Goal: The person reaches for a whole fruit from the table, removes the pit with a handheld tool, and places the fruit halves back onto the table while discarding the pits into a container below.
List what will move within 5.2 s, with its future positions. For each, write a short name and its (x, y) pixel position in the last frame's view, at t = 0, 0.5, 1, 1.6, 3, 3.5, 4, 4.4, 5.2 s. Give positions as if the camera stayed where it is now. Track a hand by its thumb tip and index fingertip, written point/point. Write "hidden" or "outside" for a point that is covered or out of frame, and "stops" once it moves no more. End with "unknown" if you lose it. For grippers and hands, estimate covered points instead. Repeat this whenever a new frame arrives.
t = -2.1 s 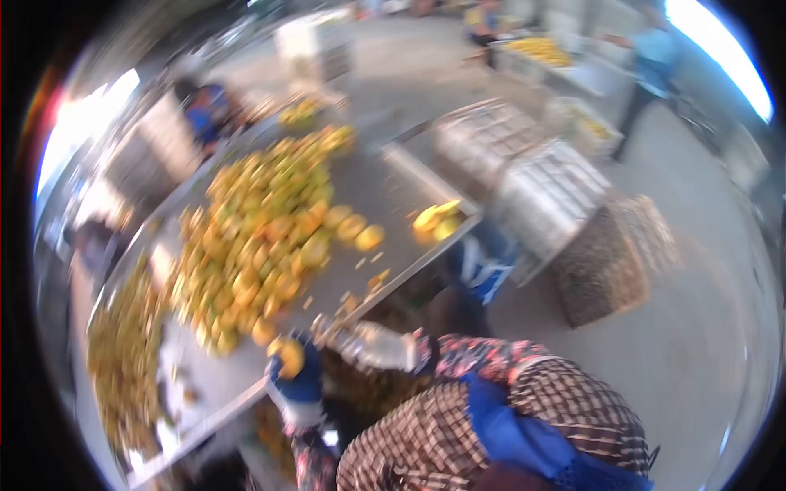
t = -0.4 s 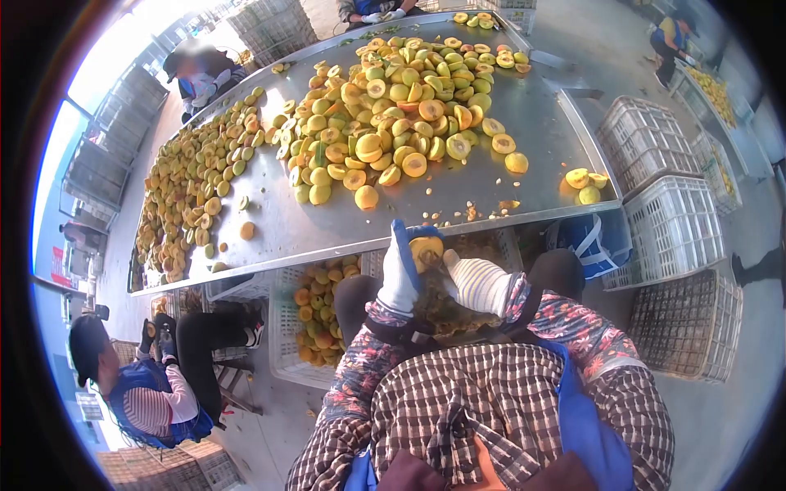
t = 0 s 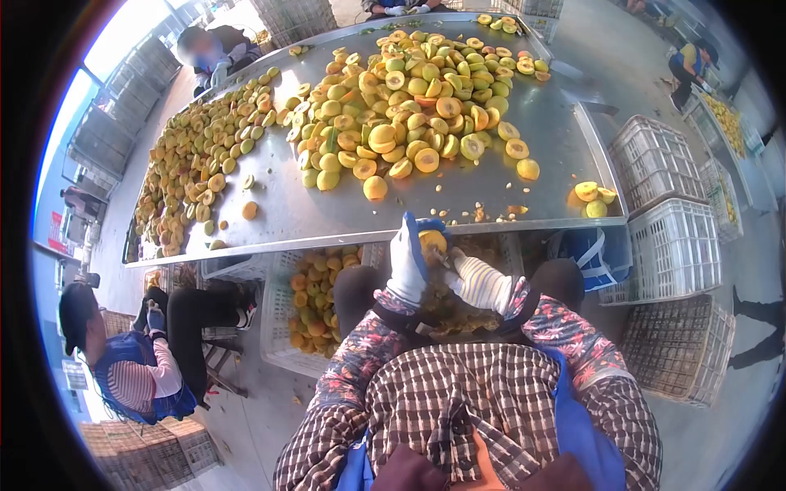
metal pitting tool: (443, 257) (435, 267) (432, 262) (465, 267) (436, 254) (433, 260) (431, 267) (437, 262) (470, 269)
yellow peach half: (426, 160) (426, 160) (426, 160) (426, 160) (422, 238) (423, 251) (428, 253) (436, 248) hidden
left hand: (405, 217)/(432, 222) (417, 209)/(441, 235) (420, 212)/(440, 225) (344, 197)/(339, 193) (430, 230)/(424, 218) (387, 211)/(434, 229) (394, 216)/(438, 236) (410, 208)/(444, 232) (402, 172)/(401, 160)
right hand: (440, 270)/(438, 257) (432, 280)/(426, 268) (444, 270)/(437, 288) (472, 283)/(472, 260) (438, 263)/(443, 249) (435, 276)/(443, 269) (433, 282)/(433, 270) (451, 265)/(441, 288) (477, 284)/(470, 261)

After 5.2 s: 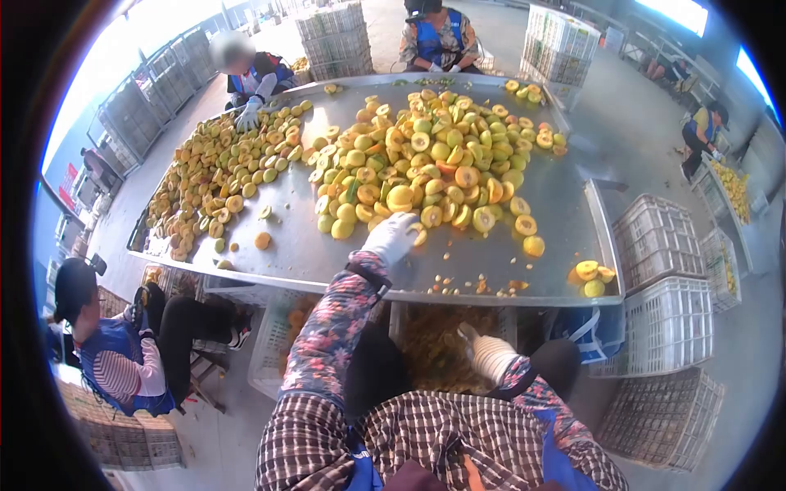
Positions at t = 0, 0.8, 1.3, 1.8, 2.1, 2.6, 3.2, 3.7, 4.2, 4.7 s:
metal pitting tool: (465, 334) (454, 311) (446, 326) (443, 330) (440, 329) (444, 328) (466, 325) (456, 328) (451, 316) (439, 322)
yellow peach half: (416, 233) (431, 290) (436, 309) (440, 316) (438, 315) (444, 310) hidden hidden hidden hidden
yellow peach half: (377, 225) (377, 225) (377, 225) (377, 225) (377, 225) (377, 225) (377, 225) (389, 240) (409, 282) (426, 324)
left hand: (414, 234)/(415, 222) (434, 284)/(434, 271) (427, 291)/(440, 288) (430, 294)/(446, 298) (433, 291)/(445, 297) (434, 277)/(451, 290) (368, 288)/(368, 276) (397, 250)/(392, 232) (390, 254)/(416, 259) (412, 288)/(436, 289)
right hand: (470, 349)/(466, 327) (452, 331)/(459, 314) (446, 335)/(455, 327) (443, 344)/(444, 327) (442, 343)/(437, 331) (455, 332)/(442, 350) (463, 341)/(469, 341) (456, 343)/(463, 340) (449, 335)/(454, 329) (438, 338)/(448, 326)

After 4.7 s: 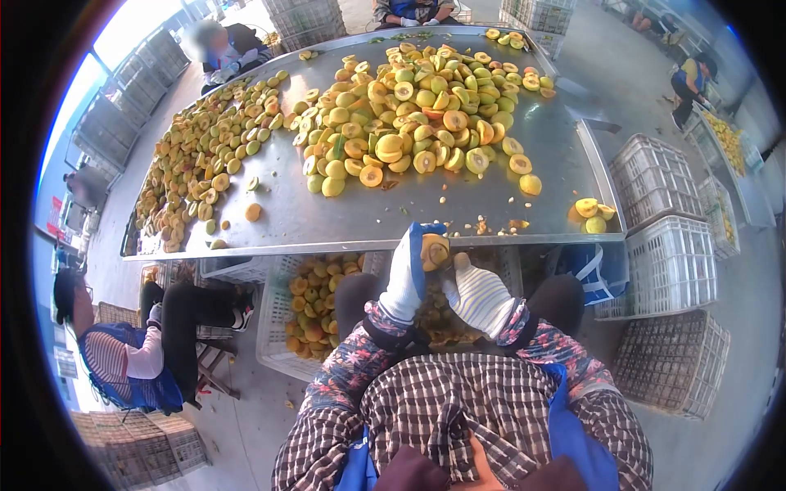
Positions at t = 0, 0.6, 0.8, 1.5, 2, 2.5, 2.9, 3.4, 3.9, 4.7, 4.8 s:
metal pitting tool: (443, 263) (438, 268) (441, 266) (461, 264) (455, 250) (464, 248) (512, 230) (521, 150) (497, 97) (469, 125) (485, 120)
yellow peach half: (434, 250) (435, 255) (438, 253) (428, 248) (446, 247) (452, 245) (338, 245) hidden hidden hidden hidden
heap of peach halves: (415, 131) (415, 131) (415, 131) (415, 131) (415, 131) (415, 131) (415, 131) (415, 131) (412, 136) (433, 183) (436, 176)
left hand: (412, 228)/(437, 229) (420, 234)/(440, 232) (426, 230)/(447, 235) (413, 221)/(437, 233) (434, 238)/(445, 232) (443, 242)/(451, 234) (331, 235)/(336, 232) (304, 174)/(291, 172) (326, 129)/(313, 128) (393, 146)/(388, 141) (402, 154)/(401, 142)
right hand: (445, 279)/(453, 266) (445, 276)/(438, 291) (451, 271)/(444, 295) (464, 278)/(461, 282) (445, 263)/(455, 242) (451, 267)/(444, 247) (507, 249)/(502, 228) (519, 160)/(520, 154) (491, 106)/(493, 99) (479, 138)/(464, 122) (491, 134)/(476, 117)

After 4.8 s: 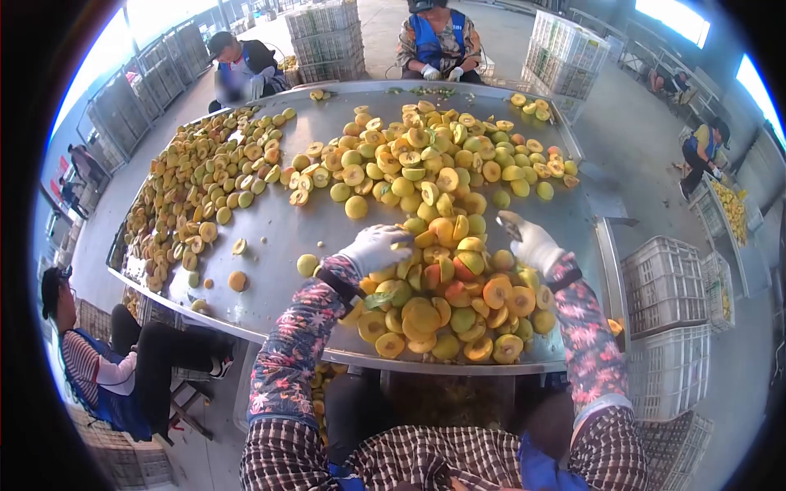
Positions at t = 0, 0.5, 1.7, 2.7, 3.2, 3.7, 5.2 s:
metal pitting tool: (508, 226) (518, 371) (498, 409) (454, 415) (450, 415) (448, 407) (456, 424)
heap of peach halves: (445, 292) (444, 323) stops
yellow peach half: hidden (425, 282) (466, 410) (442, 412) (443, 412) (444, 407) (454, 404)
left hand: (409, 260)/(409, 239) (422, 301)/(424, 265) (468, 423)/(475, 395) (439, 404)/(451, 394) (429, 399)/(447, 395) (443, 404)/(443, 386) (448, 370)/(465, 386)
right hand: (512, 244)/(499, 219) (519, 387)/(514, 357) (474, 423)/(476, 405) (450, 427)/(466, 415) (446, 428)/(460, 415) (439, 423)/(440, 406) (456, 430)/(452, 440)

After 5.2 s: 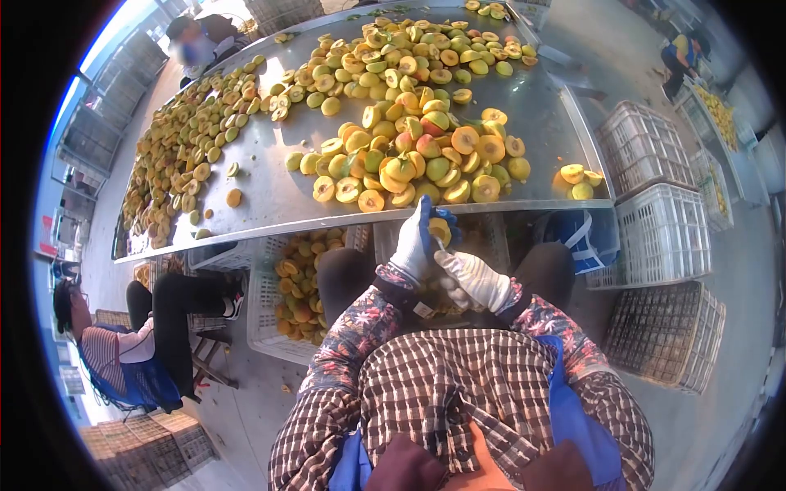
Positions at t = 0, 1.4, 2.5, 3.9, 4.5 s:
metal pitting tool: (440, 247) (456, 251) (429, 248) (463, 247) (447, 258)
yellow peach half: (371, 200) (374, 191) (423, 236) hidden hidden
left hand: (424, 196)/(444, 212) (383, 189)/(376, 181) (405, 203)/(439, 222) (345, 201)/(359, 211) (350, 198)/(339, 180)
right hand: (441, 251)/(441, 268) (466, 258)/(461, 225) (433, 258)/(425, 246) (463, 263)/(470, 255) (449, 273)/(459, 264)

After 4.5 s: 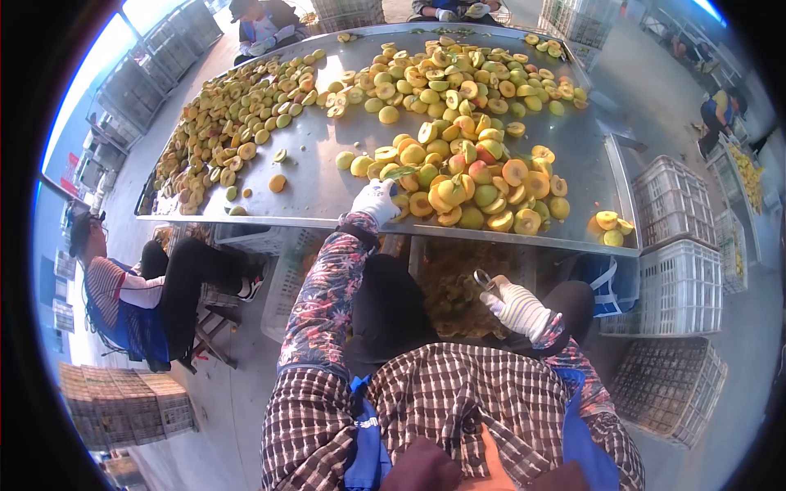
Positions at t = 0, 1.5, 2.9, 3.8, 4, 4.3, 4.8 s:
metal pitting tool: (484, 281) (464, 263) (460, 264) (493, 277) (498, 272) (490, 278) (470, 228)
yellow peach half: (395, 205) (456, 244) (459, 254) hidden hidden hidden hidden
yellow peach half: (421, 204) (421, 204) (421, 204) (421, 204) (421, 204) (419, 206) (444, 232)
left hand: (398, 207)/(390, 188) (435, 209)/(465, 235) (436, 212)/(472, 243) (354, 221)/(344, 219) (388, 198)/(380, 198) (425, 201)/(408, 191) (459, 244)/(449, 205)
right hand: (484, 295)/(494, 289) (460, 277)/(473, 262) (465, 270)/(460, 290) (496, 295)/(499, 274) (501, 289)/(497, 265) (494, 293)/(501, 265) (464, 252)/(474, 220)

